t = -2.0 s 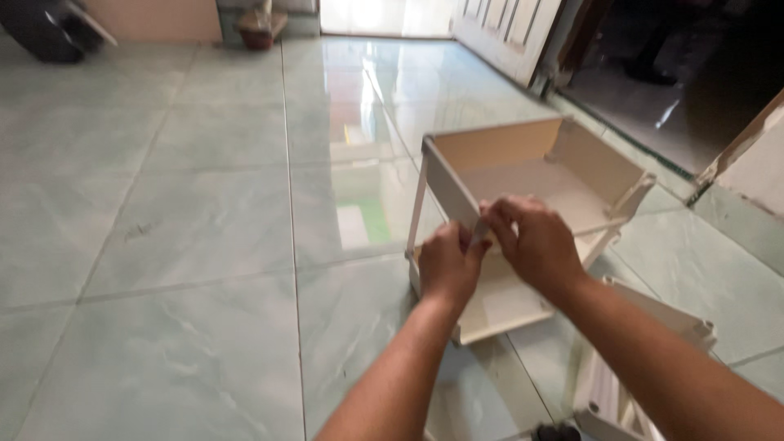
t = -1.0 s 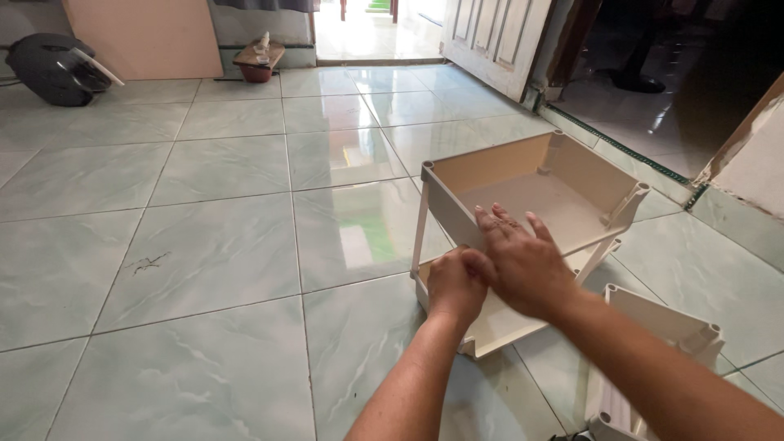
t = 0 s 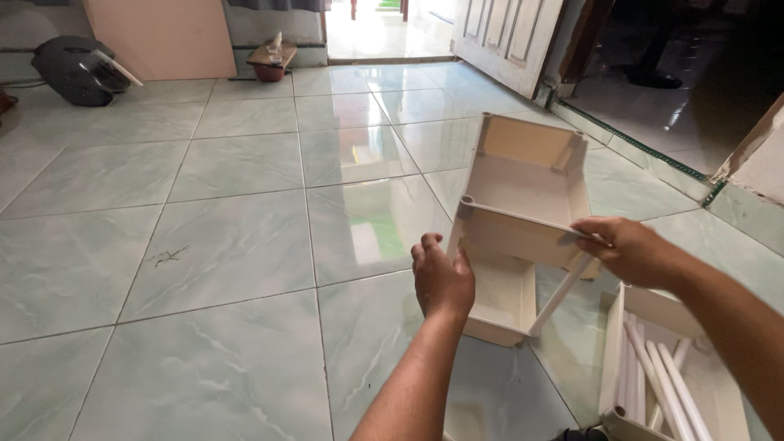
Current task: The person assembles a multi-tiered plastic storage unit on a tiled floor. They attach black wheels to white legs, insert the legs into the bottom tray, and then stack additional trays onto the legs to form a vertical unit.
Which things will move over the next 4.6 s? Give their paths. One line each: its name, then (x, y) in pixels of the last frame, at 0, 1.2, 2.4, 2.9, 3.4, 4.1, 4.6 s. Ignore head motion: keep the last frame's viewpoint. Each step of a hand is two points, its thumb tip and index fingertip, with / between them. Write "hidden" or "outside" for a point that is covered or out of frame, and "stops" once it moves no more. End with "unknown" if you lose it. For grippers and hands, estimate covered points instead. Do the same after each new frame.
two-tier beige plastic rack: (517, 227) (531, 235) (531, 220) (533, 225) (496, 230) (538, 234) (532, 235)
left hand: (459, 251)/(440, 242) (528, 260)/(517, 257) (522, 268)/(513, 264) (522, 274)/(512, 272) (443, 235)/(425, 236) (520, 261)/(500, 269) (531, 268)/(504, 277)
right hand: (574, 244)/(566, 232) (534, 240)/(528, 221) (513, 236)/(530, 192) (508, 238)/(524, 214) (599, 232)/(589, 230) (516, 231)/(507, 209) (519, 245)/(512, 228)

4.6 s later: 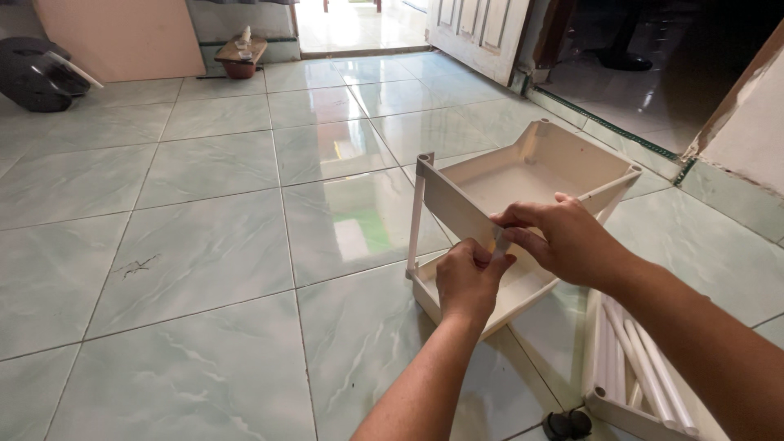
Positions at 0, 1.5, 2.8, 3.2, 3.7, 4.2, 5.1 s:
two-tier beige plastic rack: (514, 227) (538, 234) (565, 235) (560, 238) (528, 236) (484, 238) (502, 224)
left hand: (515, 260)/(489, 270) (461, 238)/(449, 240) (489, 250)/(489, 246) (495, 249)/(491, 244) (512, 291)/(507, 276) (505, 281)/(503, 278) (508, 288)/(502, 227)
right hand: (501, 238)/(494, 221) (543, 239)/(534, 227) (474, 211)/(507, 149) (506, 171)/(545, 107) (498, 242)/(503, 235) (598, 227)/(585, 220) (624, 242)/(607, 189)

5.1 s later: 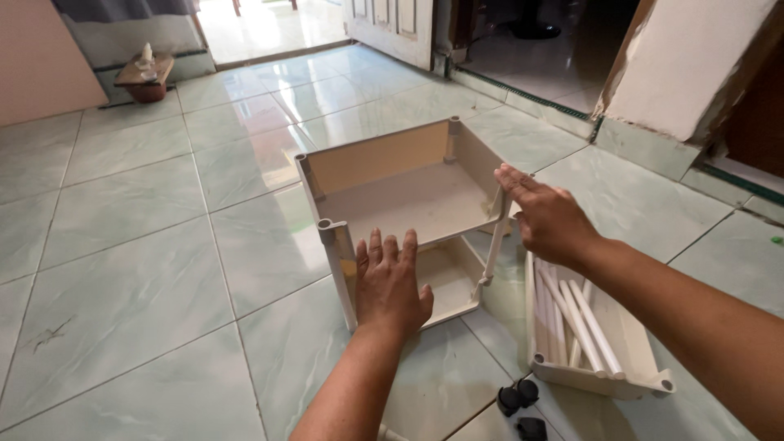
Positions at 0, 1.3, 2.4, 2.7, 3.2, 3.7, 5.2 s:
two-tier beige plastic rack: (404, 227) (426, 223) (415, 223) (412, 222) (414, 220) (415, 220) (375, 206)
white plastic rod: (594, 326) (556, 317) (608, 101) (587, 92) (555, 69) (530, 86) (495, 55)
left hand: (425, 288)/(408, 228) (528, 238)/(507, 205) (516, 212)/(491, 209) (513, 214)/(492, 207) (515, 211)/(502, 210) (521, 187)/(507, 170) (499, 191)/(486, 186)
right hand: (524, 218)/(499, 170) (551, 335)/(561, 317) (558, 143)/(554, 142) (540, 141)/(537, 136) (520, 145)/(521, 138) (508, 160)/(513, 150) (496, 13)/(522, 54)

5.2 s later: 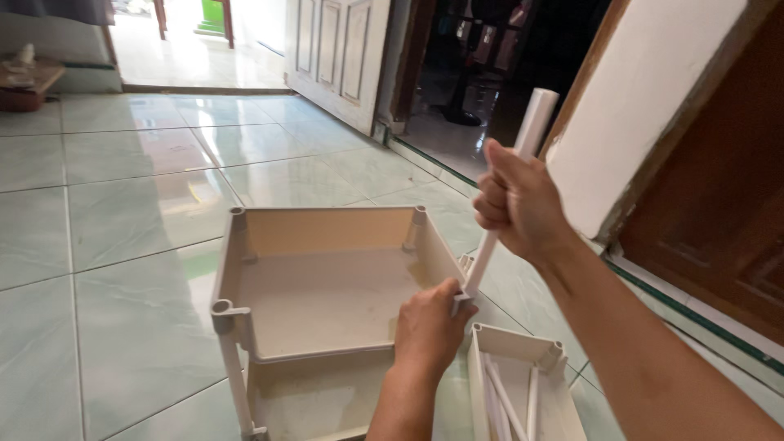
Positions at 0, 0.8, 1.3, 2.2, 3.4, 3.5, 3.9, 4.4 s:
two-tier beige plastic rack: (337, 318) (356, 307) (366, 313) (368, 365) (368, 365) (368, 365) (368, 365) (379, 364)
white plastic rod: (508, 194) (532, 203) (535, 193) (552, 194) stops
white plastic rod: (506, 405) (506, 405) (506, 405) (512, 430) (514, 298) (486, 289) (394, 292) (398, 251)
left hand: (474, 306)/(460, 297) (479, 304)/(462, 306) (485, 294)/(464, 300) (553, 433)/(542, 415) (394, 373)/(354, 328) (371, 383)/(318, 329) (319, 432)/(283, 381) (376, 410)/(343, 382)
right hand: (495, 138)/(518, 182) (510, 157)/(510, 197) (497, 160)/(517, 184) outside (487, 273)/(510, 306) (460, 260)/(482, 301) (368, 255)/(373, 294) (366, 214)/(384, 267)

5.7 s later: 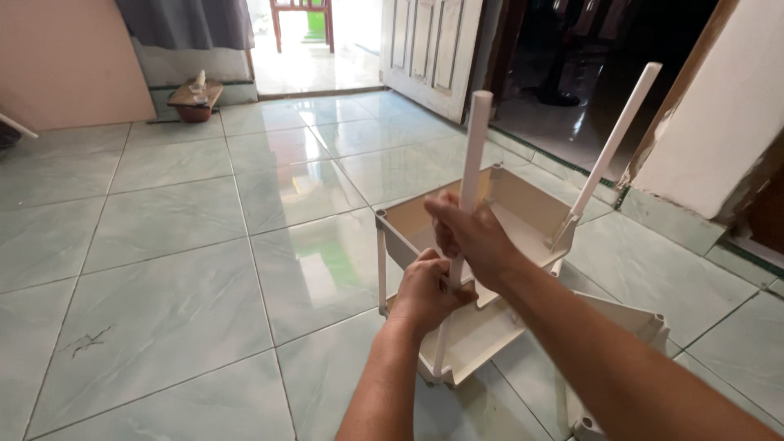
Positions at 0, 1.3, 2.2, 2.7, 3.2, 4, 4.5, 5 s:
two-tier beige plastic rack: (475, 269) (455, 263) (455, 263) (455, 263) (473, 268) (498, 274) (492, 267) (484, 262)
white plastic rod: (468, 192) (613, 126) stops
white plastic rod: (643, 394) (643, 394) (640, 336) (598, 248) (605, 232) (671, 235) (656, 188) (618, 172)
left hand: (474, 299)/(461, 281) (586, 337)/(568, 297) (584, 317)/(576, 301) (454, 276)/(444, 245) (528, 308)/(523, 267) (556, 302)/(541, 287) (554, 298)/(537, 287) (555, 295)/(531, 280)
right hand: (431, 201)/(445, 220) (587, 307)/(594, 312) (626, 374)/(632, 367) (556, 281)/(545, 289) (552, 265)/(536, 262) (629, 166)/(626, 201) (630, 122)/(621, 162) (566, 178)/(560, 216)

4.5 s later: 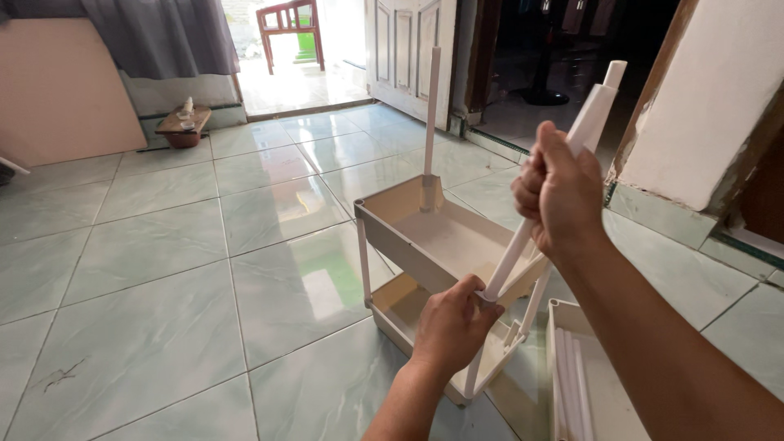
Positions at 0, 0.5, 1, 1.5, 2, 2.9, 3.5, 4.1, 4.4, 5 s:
two-tier beige plastic rack: (447, 279) (439, 274) (421, 261) (422, 282) (429, 303) (432, 298) (432, 298) (458, 322) (460, 315) (459, 302)
white plastic rod: (545, 196) (514, 179) (505, 185) (526, 196) (613, 166) stops
white plastic rod: hidden hidden hidden hidden hidden (563, 389) (566, 257) (497, 218) (475, 213) (459, 220)
left hand: (500, 311)/(484, 299) (502, 307)/(480, 292) (492, 288)/(483, 274) (502, 288)/(499, 280) (564, 315)/(561, 287) (562, 382)/(555, 364) (399, 276)/(366, 255) (447, 338)/(426, 331) (455, 335)/(440, 334) (436, 321)/(432, 316)
right hand: (547, 124)/(543, 165) (501, 184)/(498, 224) (493, 191)/(488, 227) (501, 209)/(494, 231) (573, 263)/(556, 280) (545, 415)/(546, 423) (533, 292)/(536, 293) (501, 153)/(498, 204) (487, 145)/(477, 200) (472, 199)/(444, 236)

